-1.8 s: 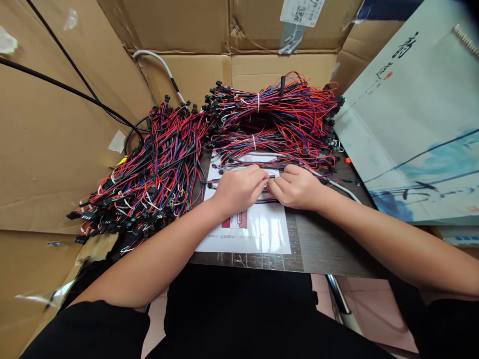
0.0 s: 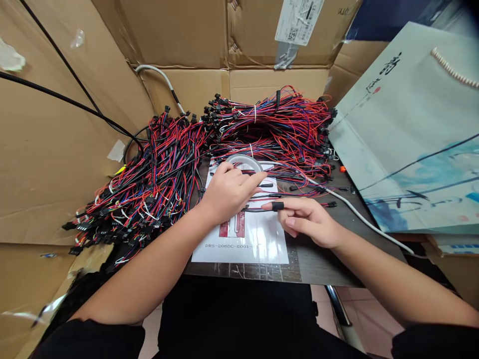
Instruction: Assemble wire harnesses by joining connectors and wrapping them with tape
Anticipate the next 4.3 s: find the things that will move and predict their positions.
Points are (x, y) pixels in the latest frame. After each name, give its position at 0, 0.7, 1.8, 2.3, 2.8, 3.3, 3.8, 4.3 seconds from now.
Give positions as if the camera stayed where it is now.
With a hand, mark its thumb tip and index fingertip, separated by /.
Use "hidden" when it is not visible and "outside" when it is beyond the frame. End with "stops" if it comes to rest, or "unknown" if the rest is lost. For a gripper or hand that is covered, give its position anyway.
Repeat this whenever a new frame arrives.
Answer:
roll of black tape: (244, 165) (240, 175) stops
small strip of black tape: (278, 206) (274, 197) hidden hidden hidden hidden hidden hidden
red and black wire harness: (262, 198) (262, 198) (269, 202) (270, 201) (264, 203) (266, 208) (274, 206) (283, 203)
left hand: (259, 189)/(264, 176) (275, 202)/(269, 205) (267, 203)/(267, 208) (250, 209)/(245, 206) (253, 206)/(249, 207) (261, 213)/(251, 217) (254, 210)/(246, 214) (272, 212)/(271, 209)
right hand: (286, 220)/(265, 209) (275, 227)/(265, 187) (275, 203)/(274, 204) (294, 187)/(306, 155) (273, 207)/(280, 169) (275, 211)/(275, 178) (305, 205)/(301, 170) (303, 207)/(302, 170)

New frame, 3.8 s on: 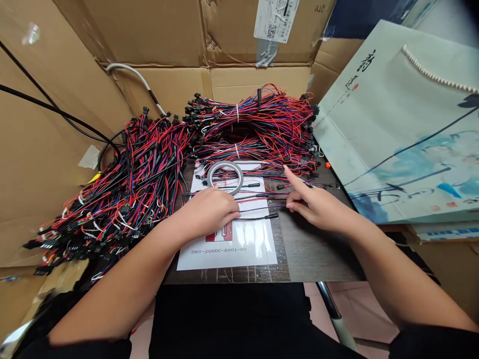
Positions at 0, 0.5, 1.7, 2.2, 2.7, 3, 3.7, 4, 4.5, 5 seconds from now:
red and black wire harness: (260, 207) (268, 204) (273, 201) (271, 200) (271, 200) (271, 201) (265, 201) (262, 204) (263, 206) (267, 205)
left hand: (240, 213)/(232, 218) (257, 214)/(257, 211) (256, 208)/(252, 212) (253, 207)/(251, 210) (254, 207)/(250, 210) (251, 207)/(247, 211) (249, 205)/(252, 209) (259, 205)/(259, 208) (256, 207)/(250, 214) (261, 208)/(256, 212)
right hand: (291, 205)/(284, 169) (289, 206)/(285, 170) (318, 187)/(315, 155) (321, 185)/(310, 162) (313, 192)/(302, 169) (317, 195)/(304, 171) (279, 207)/(265, 186) (268, 208)/(256, 185) (277, 206)/(266, 183) (279, 207)/(273, 177)

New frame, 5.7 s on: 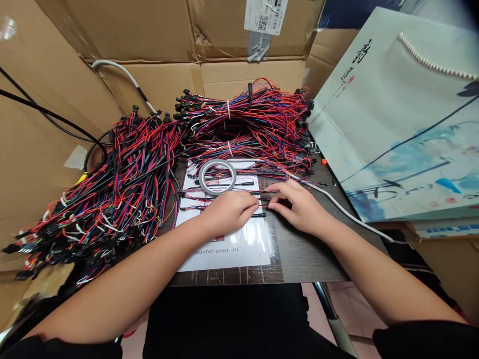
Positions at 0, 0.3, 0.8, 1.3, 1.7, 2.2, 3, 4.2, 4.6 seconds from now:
right hand: (272, 205)/(265, 192) (273, 201)/(269, 201) (268, 204)/(267, 204) stops

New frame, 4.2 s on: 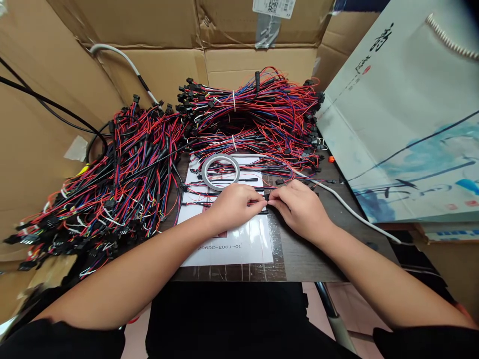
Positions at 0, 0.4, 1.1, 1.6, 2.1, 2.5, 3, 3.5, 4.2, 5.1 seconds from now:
left hand: (266, 203)/(264, 209) (265, 203)/(263, 209) (264, 203)/(267, 201) (264, 201)/(264, 206) (261, 200)/(264, 206) (260, 201)/(264, 206) (261, 201)/(264, 205) (262, 204)/(263, 208) (260, 204)/(268, 202) (263, 201)/(270, 200)

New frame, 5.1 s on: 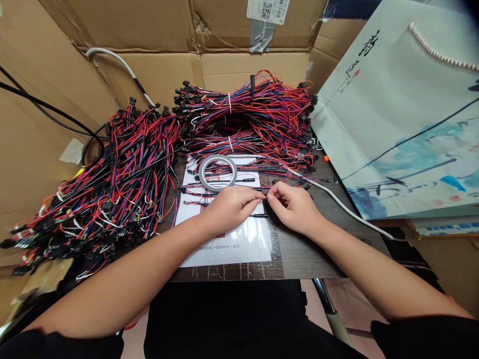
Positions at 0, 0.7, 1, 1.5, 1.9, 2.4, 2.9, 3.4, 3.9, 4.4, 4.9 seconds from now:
roll of black tape: (218, 174) (218, 174) (218, 174) (218, 174) (218, 174) (218, 174) (218, 174) (218, 174) (217, 172) (187, 140) (162, 134)
red and black wire harness: (266, 196) (265, 197) (265, 198) (266, 200) (252, 213) (253, 160) (136, 170) (144, 164) hidden hidden hidden
red and black wire harness: (245, 179) (245, 179) (245, 179) (245, 179) (245, 179) (245, 179) (245, 179) (245, 179) (245, 179) (239, 181) (236, 176)
left hand: (260, 201)/(267, 200) (258, 199)/(265, 198) (258, 201)/(265, 199) (258, 206)/(257, 207) (251, 226)/(241, 213) (205, 165)/(208, 162) (115, 163)/(114, 150) (144, 176)/(145, 153) (211, 188)/(211, 187) (187, 162)/(187, 156) (166, 154)/(166, 149)
right hand: (270, 198)/(270, 201) (270, 199)/(266, 199) (269, 201)/(268, 202) (268, 204)/(270, 208) (264, 213)/(261, 214) (304, 194)/(330, 162) (268, 198)/(262, 188) (271, 195)/(267, 195) (271, 195)/(271, 197) (232, 189)/(231, 183) (232, 177)/(234, 180)

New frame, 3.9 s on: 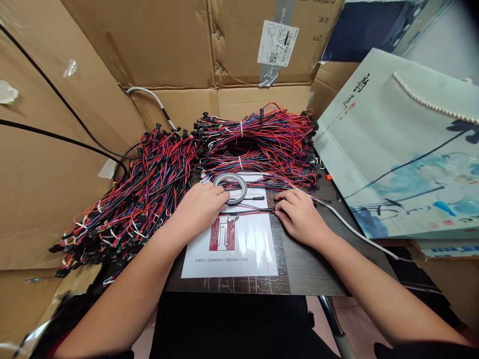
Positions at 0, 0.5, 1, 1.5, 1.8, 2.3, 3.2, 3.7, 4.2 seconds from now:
roll of black tape: (230, 188) (208, 164) (190, 160) (181, 160) (225, 178) (236, 191) stops
red and black wire harness: (255, 197) (248, 197) (245, 192) (265, 174) (286, 156) (364, 113) (254, 213) (254, 216) (256, 227)
left hand: (224, 203)/(224, 202) (209, 183)/(208, 177) (194, 178)/(193, 172) (192, 182)/(190, 176) (226, 201)/(226, 193) (224, 204)/(230, 202) (241, 218)/(246, 216) (238, 218)/(247, 215) (238, 220)/(242, 222)
right hand: (278, 212)/(278, 213) (243, 205)/(242, 198) (244, 194)/(245, 196) (262, 171)/(267, 173) (283, 157)/(282, 159) (355, 119)/(346, 140) (266, 216)/(260, 217) (266, 223)/(270, 223) (275, 236)/(279, 238)

